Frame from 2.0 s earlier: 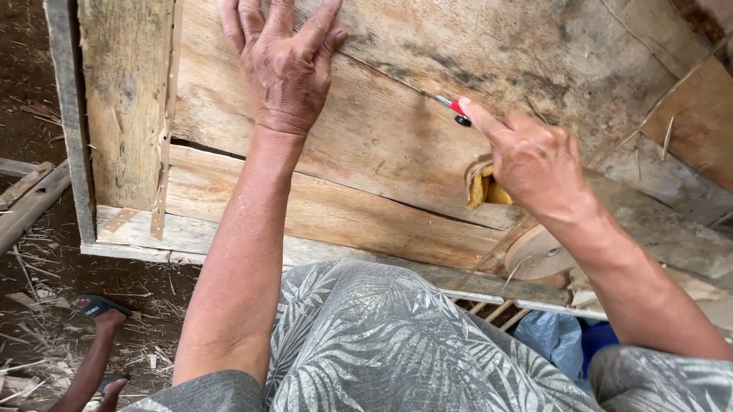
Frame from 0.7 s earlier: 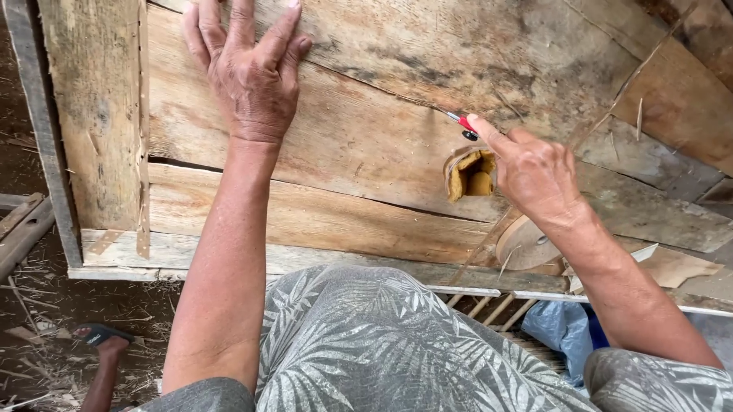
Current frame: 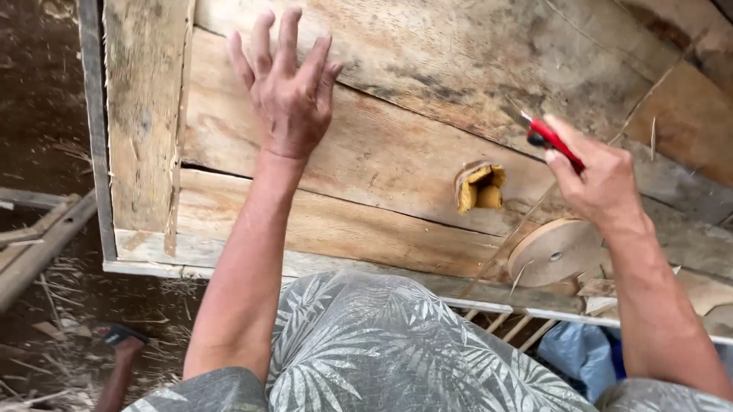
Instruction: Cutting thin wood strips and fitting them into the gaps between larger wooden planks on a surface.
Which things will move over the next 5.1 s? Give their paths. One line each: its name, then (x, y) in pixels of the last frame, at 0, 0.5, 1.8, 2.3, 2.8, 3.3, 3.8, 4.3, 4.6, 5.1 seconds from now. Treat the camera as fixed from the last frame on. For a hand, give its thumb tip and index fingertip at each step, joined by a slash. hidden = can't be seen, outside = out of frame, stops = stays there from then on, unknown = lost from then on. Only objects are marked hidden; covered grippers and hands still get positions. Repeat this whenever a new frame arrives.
red utility knife: (547, 135) (482, 98) (420, 107) (425, 115) (448, 119) (470, 128) (509, 144) (523, 127) (454, 117) (440, 113)
left hand: (344, 61)/(332, 40) (389, 111)/(374, 99) (334, 62)/(332, 47) (332, 62)/(334, 46) (330, 60)/(330, 44) (330, 60)/(330, 45) (328, 59)/(327, 43) (362, 100)/(357, 86) (364, 106)/(361, 100) (367, 97)/(362, 94)
right hand: (546, 155)/(545, 120) (476, 121)/(481, 107) (449, 122)/(424, 94) (466, 132)/(431, 107) (494, 132)/(455, 112) (528, 156)/(478, 121) (532, 162)/(518, 136) (518, 146)/(522, 118) (471, 134)/(459, 111) (463, 126)/(446, 105)

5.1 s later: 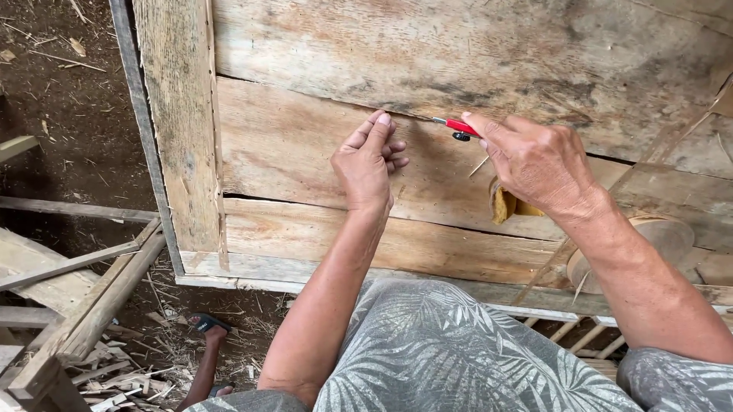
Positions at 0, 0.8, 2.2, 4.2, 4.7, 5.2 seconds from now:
red utility knife: (460, 127) (473, 119) (299, 97) (352, 110) (383, 114) (423, 118)
left hand: (385, 117)/(382, 113) (404, 118)/(405, 118) (296, 79)/(277, 54) unknown
right hand: (486, 138)/(466, 117) (492, 134)/(462, 113) (348, 110)/(297, 85) (413, 124)/(360, 102) (436, 132)/(388, 105) (473, 139)/(425, 111)

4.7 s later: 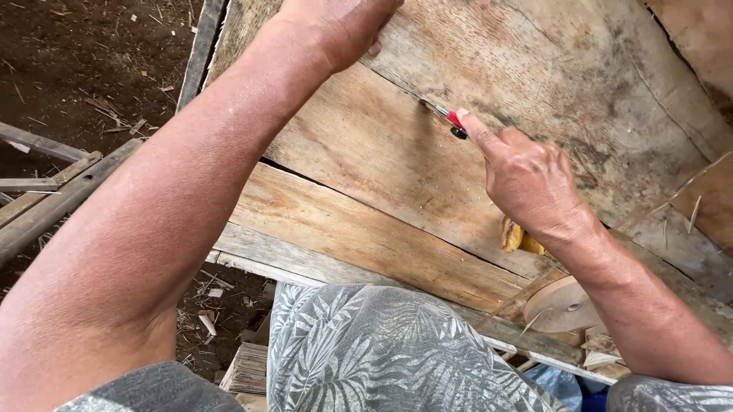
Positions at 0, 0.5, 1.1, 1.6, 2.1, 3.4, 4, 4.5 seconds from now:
red utility knife: (455, 120) (492, 134) (540, 142) (499, 124) (652, 237) (456, 377) (477, 357) (474, 304)
long thin wood sliver: hidden hidden (488, 137) (556, 173) (616, 205) hidden hidden hidden
right hand: (500, 151)/(465, 113) (529, 167)/(494, 130) (517, 168)/(529, 157) (487, 154)/(501, 152) (605, 242)/(611, 239) (434, 358)/(435, 362) (450, 338)/(455, 339) (451, 291)/(455, 286)

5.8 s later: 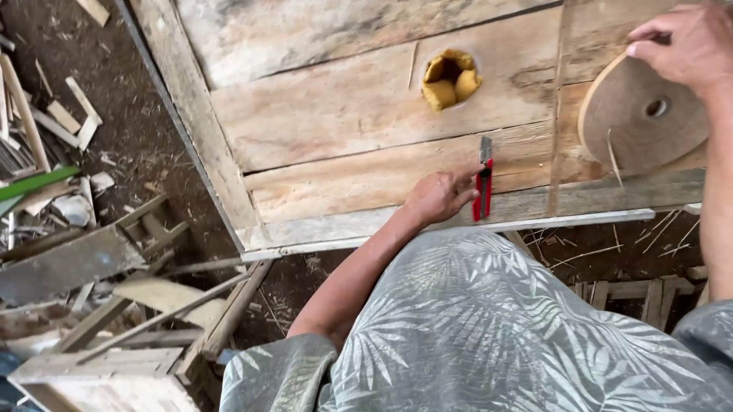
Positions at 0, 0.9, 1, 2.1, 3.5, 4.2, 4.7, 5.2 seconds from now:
red utility knife: (484, 181) (484, 181) (484, 181) (484, 176) (504, 133) (517, 146) (503, 132) (501, 137)
roll of brown paper tape: (649, 109) (579, 130) stops
left hand: (476, 191)/(482, 166) (443, 166)/(446, 156) (470, 165)/(473, 155) (492, 122)/(489, 127) (470, 124)/(492, 105) (460, 122)/(485, 109) (464, 122)/(484, 110) (453, 131)/(467, 122)
right hand: (625, 42)/(630, 34) outside/(670, 7) outside (472, 191)/(497, 163) (509, 161)/(514, 128) (511, 171)/(519, 142) (500, 160)/(507, 130) (497, 161)/(505, 133)

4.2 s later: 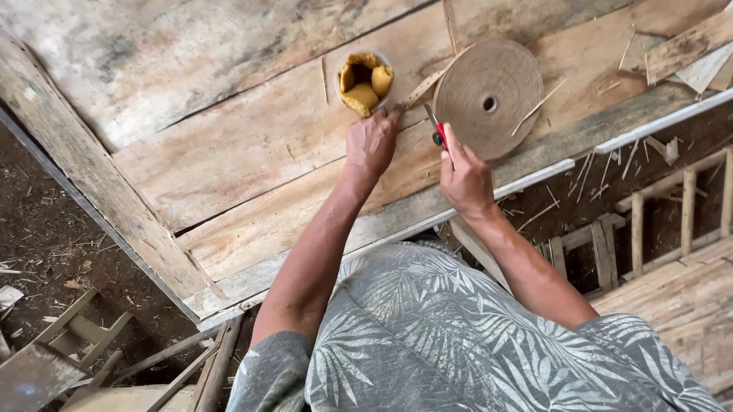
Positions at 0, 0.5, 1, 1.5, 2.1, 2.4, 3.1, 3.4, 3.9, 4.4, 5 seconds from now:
red utility knife: (440, 133) (424, 123) (424, 128) (413, 145) (432, 169) stops
short strip of perforated brown tape: hidden hidden (384, 124) (366, 148) (366, 101) hidden hidden hidden hidden hidden (272, 31)
left hand: (383, 125)/(402, 107) (387, 124)/(401, 109) (378, 134)/(389, 122) (365, 170)/(364, 156) (349, 106)/(344, 85) (357, 86)/(335, 43) (356, 71)/(353, 44) (355, 65)/(356, 53) (363, 60)/(361, 52) (364, 62)/(355, 45) (213, 122)/(174, 99)
right hand: (442, 155)/(440, 127) (430, 149)/(427, 120) (427, 151)/(426, 123) (400, 153)/(399, 132) (371, 78)/(372, 75) (367, 79)/(367, 71) (374, 62)/(374, 59) (372, 53)/(373, 49) (380, 49)/(383, 46) outside (297, 16)/(312, 12)

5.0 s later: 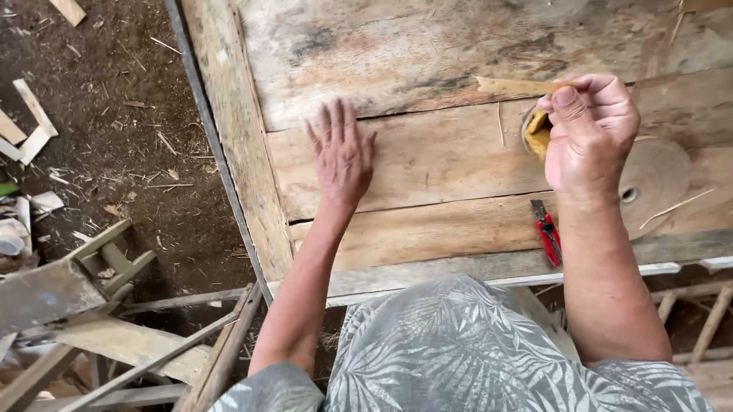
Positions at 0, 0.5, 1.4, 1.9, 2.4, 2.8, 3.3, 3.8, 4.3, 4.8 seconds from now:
short strip of perforated brown tape: (521, 86) (492, 79) (403, 108) (401, 109) (411, 112) (415, 97) (400, 106) (408, 106) (408, 104) hidden
left hand: (374, 129)/(347, 96) (390, 144)/(360, 108) (387, 137)/(382, 105) (395, 141)/(381, 104) (376, 134)/(354, 98) (387, 131)/(364, 96) (389, 133)/(372, 98) (395, 135)/(391, 103) stops
right hand: (565, 86)/(575, 85) (524, 77)/(528, 78) (417, 103)/(421, 104) (418, 104)/(422, 106) (436, 108)/(440, 108) (437, 102)/(442, 102) (424, 99)/(428, 103) (425, 102)/(428, 105) (424, 102)/(428, 107) (397, 123)/(397, 106)

